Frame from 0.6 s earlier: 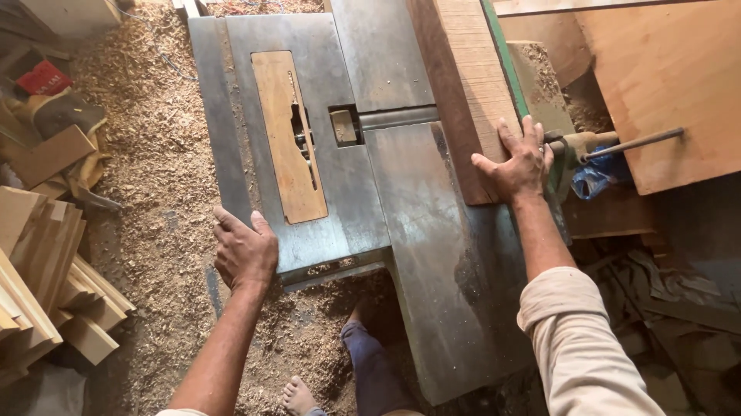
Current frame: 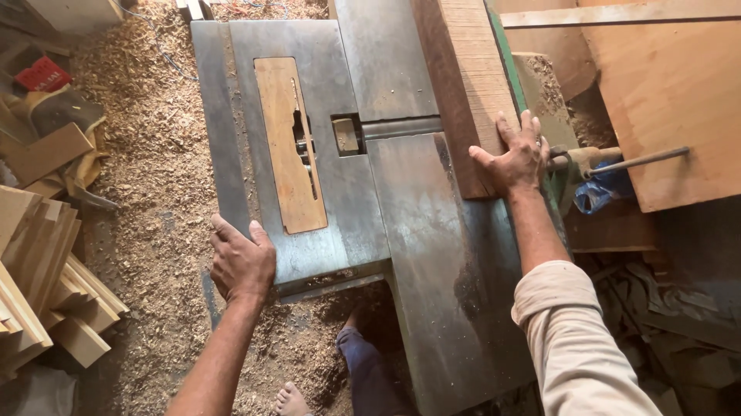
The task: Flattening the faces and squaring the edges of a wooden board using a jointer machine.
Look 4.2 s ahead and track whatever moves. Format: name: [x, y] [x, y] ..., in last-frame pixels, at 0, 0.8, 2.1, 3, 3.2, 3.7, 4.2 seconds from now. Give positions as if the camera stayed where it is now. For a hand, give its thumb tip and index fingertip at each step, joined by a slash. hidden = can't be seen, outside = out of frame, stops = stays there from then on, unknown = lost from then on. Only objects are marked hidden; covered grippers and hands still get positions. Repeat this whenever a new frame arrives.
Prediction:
thick brown wooden board: [470, 84] [463, 63] [450, 29] [436, 7] outside outside [290, 175]
left hand: [250, 226]/[206, 217] [250, 227]/[204, 216] [249, 222]/[205, 210] [247, 222]/[209, 217] [248, 221]/[217, 228] [249, 217]/[232, 227] [249, 297]/[288, 289]
right hand: [470, 153]/[500, 117] [463, 129]/[491, 93] [451, 85]/[478, 51] [441, 66]/[466, 32] [425, 43]/[449, 9] [321, 45]/[362, 6] [294, 345]/[335, 289]

